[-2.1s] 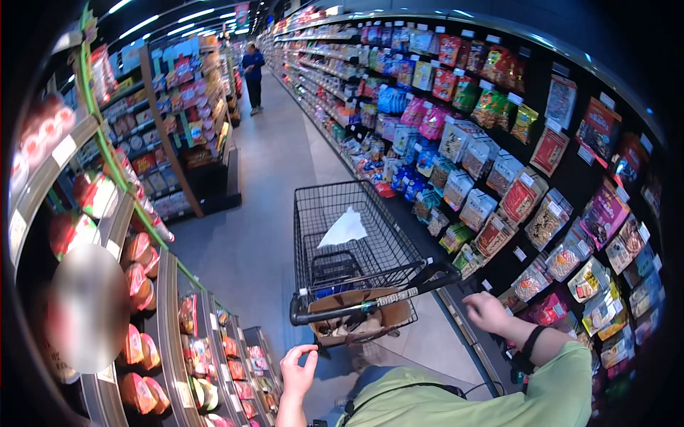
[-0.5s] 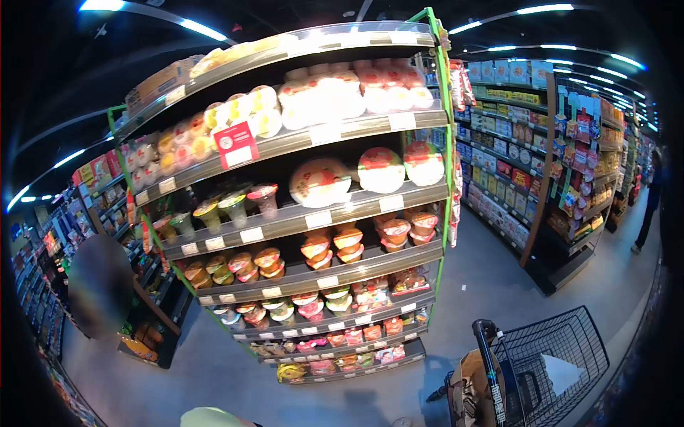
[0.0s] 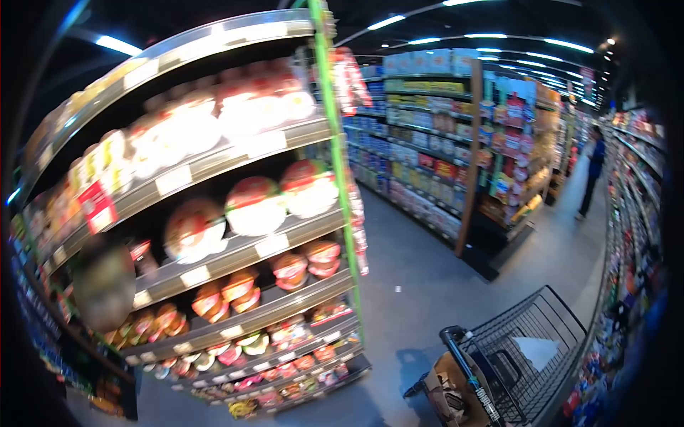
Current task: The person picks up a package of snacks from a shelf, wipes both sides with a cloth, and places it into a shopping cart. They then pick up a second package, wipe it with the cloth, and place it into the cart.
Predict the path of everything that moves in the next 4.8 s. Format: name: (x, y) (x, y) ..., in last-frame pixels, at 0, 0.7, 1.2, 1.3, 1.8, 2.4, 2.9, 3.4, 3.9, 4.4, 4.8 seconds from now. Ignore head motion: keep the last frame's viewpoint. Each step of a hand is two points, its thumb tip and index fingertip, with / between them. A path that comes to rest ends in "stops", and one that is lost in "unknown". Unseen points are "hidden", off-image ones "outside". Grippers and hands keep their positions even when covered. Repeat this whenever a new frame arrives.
black wire shopping cart: (513, 365) (561, 299) (578, 265) (579, 259) (579, 236) (585, 209) (581, 195) (580, 186) (583, 182) (578, 183) (578, 189)

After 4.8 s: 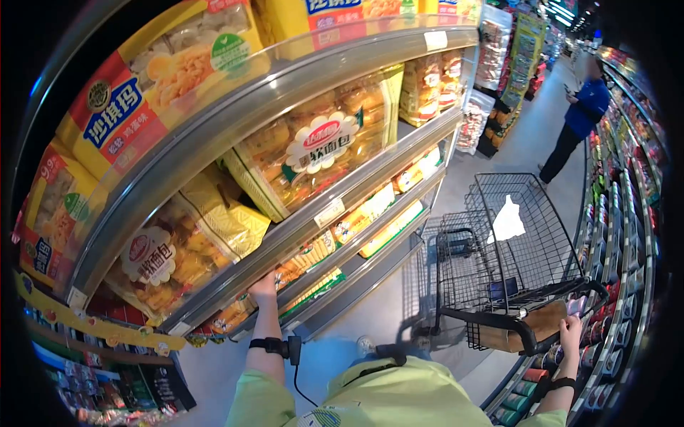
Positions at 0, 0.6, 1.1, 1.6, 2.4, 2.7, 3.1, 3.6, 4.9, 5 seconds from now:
black wire shopping cart: (513, 256) (490, 207) stops
orange rice cracker pack: (305, 257) (298, 262) (303, 257) (293, 265) (301, 259) (303, 260) (303, 262) (303, 259) stops
left hand: (260, 262)/(257, 258) (249, 260)/(243, 258) (253, 270)/(246, 263) (268, 281)/(255, 271) (272, 280)/(266, 276) (272, 280)/(268, 277) (271, 282)/(267, 278) (266, 284)/(267, 278) (261, 272)/(252, 266) (258, 275)/(249, 267)
right hand: (565, 321)/(567, 323) (463, 262)/(461, 254) (349, 255)/(347, 234) (329, 230)/(330, 217) (331, 235)/(334, 227) (333, 236)/(339, 232) (336, 245)/(341, 242) (324, 255)/(327, 233) (323, 233)/(325, 217) (324, 231)/(324, 213)

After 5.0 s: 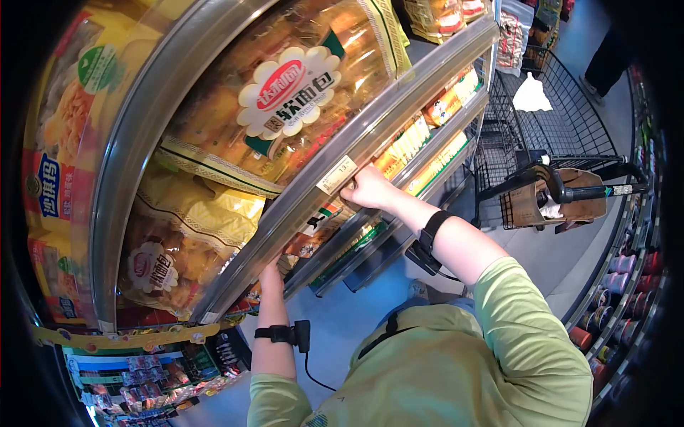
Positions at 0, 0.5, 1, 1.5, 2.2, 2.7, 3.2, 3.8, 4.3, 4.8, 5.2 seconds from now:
orange rice cracker pack: (317, 225) (322, 225) (320, 224) (318, 230) (315, 233) (323, 228) (376, 178) stops
left hand: (278, 247)/(270, 239) (264, 235)/(255, 233) (261, 243)/(257, 236) (258, 246)/(259, 239) (265, 250)/(260, 240) (286, 247)/(275, 236) (289, 279)/(288, 275) (309, 150)/(248, 158) (290, 161)/(226, 166) (178, 207)/(93, 194) unknown
right hand: (340, 190)/(339, 167) (329, 171)/(329, 166) (329, 171)/(326, 163) (338, 181)/(331, 170) (338, 191)/(337, 166) (345, 178)/(340, 172) (425, 84)/(422, 61) (403, 39)/(404, 20) (444, 26)/(436, 2) unknown

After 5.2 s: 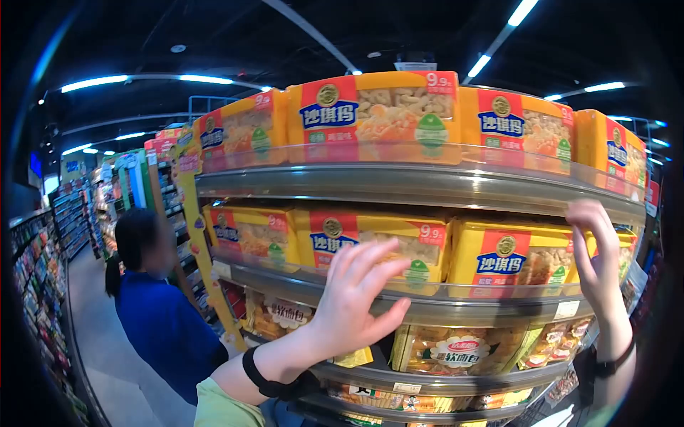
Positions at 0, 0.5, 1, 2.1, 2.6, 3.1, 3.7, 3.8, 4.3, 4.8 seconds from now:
orange rice cracker pack: (404, 402) (404, 402) (404, 402) (404, 402) (404, 402) (404, 402) (404, 402) (368, 394) (371, 401) (364, 421)
left hand: (397, 302)/(403, 261) (447, 210)/(444, 149) (446, 219)/(441, 160) (419, 289)/(427, 244) (394, 272)/(401, 237) (378, 283)/(382, 247) (322, 403)/(318, 392) (331, 398)/(322, 385) (337, 389)/(332, 384) (321, 409)/(319, 401)
right hand: (579, 234)/(575, 220) (530, 102)/(529, 88) (549, 92)/(548, 88) (541, 98)/(540, 94) (532, 269)/(529, 241) (528, 283)/(530, 253) (405, 409)/(411, 402) (397, 404)/(407, 400) (397, 399)/(401, 395) (387, 417)/(394, 404)

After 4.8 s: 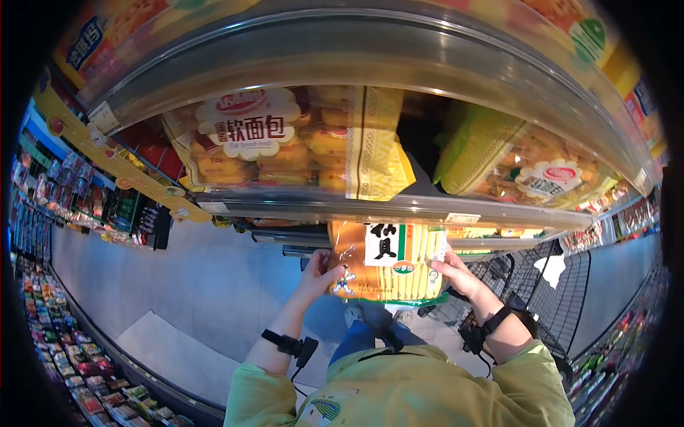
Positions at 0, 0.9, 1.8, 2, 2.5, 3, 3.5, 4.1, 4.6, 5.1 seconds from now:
black wire shopping cart: (540, 294) (540, 294) (540, 294) (540, 294) (540, 294) (540, 294) (554, 337) (551, 357) (551, 358) (541, 373)
orange rice cracker pack: (387, 259) (514, 414) hidden hidden hidden hidden outside (446, 405) (475, 395) (513, 386)
left hand: (342, 269)/(333, 254) (389, 365)/(387, 327) (378, 423)/(393, 409) outside/(404, 420) (407, 414)/(433, 391) outside/(417, 401) (358, 401)/(360, 378) (332, 387)/(342, 365) (372, 384)/(381, 362) (441, 359)/(446, 350)
right hand: (433, 263)/(431, 239) (481, 360)/(470, 344) (500, 397)/(490, 388) (518, 397)/(506, 387) (535, 395)/(520, 385) (535, 380)/(520, 371) (531, 346)/(534, 347) (527, 422)/(534, 415) (537, 361)/(554, 356) (524, 390)/(524, 393)

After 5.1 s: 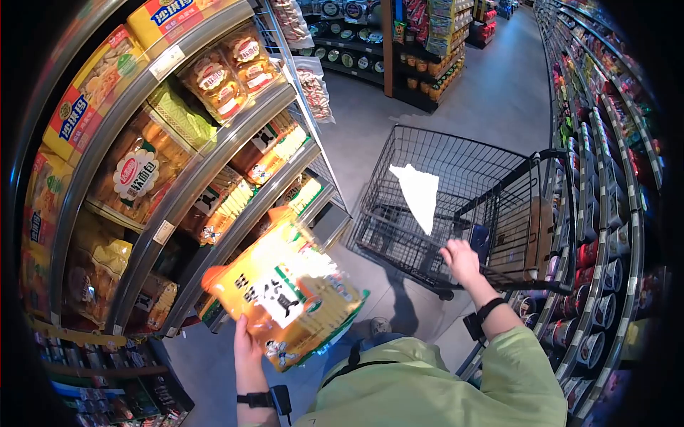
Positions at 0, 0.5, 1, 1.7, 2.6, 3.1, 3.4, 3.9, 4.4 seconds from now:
black wire shopping cart: (454, 213) (442, 247) (419, 257) stops
white cloth: (418, 194) (418, 194) (332, 257) (324, 268) (218, 416) (225, 407) (224, 400) outside (215, 390)
orange rice cracker pack: (286, 290) (327, 270) (306, 292) (301, 302) (252, 338) (252, 338) (252, 338) (252, 338) (283, 312)
left hand: (241, 316)/(252, 305) (284, 276)/(295, 272) (278, 307)/(287, 304) (273, 314)/(278, 310) (223, 374)/(256, 335) (238, 360)/(242, 356) (235, 357)/(233, 352) (310, 373)/(302, 345) (250, 353)/(257, 336)
right hand: (443, 251)/(450, 252) (415, 316)/(424, 312) (379, 262)/(386, 265) (374, 242)/(372, 243) (346, 300)/(302, 285) (334, 310)/(331, 321) (339, 306)/(321, 319) (310, 359)/(284, 377) (294, 298)/(281, 327)

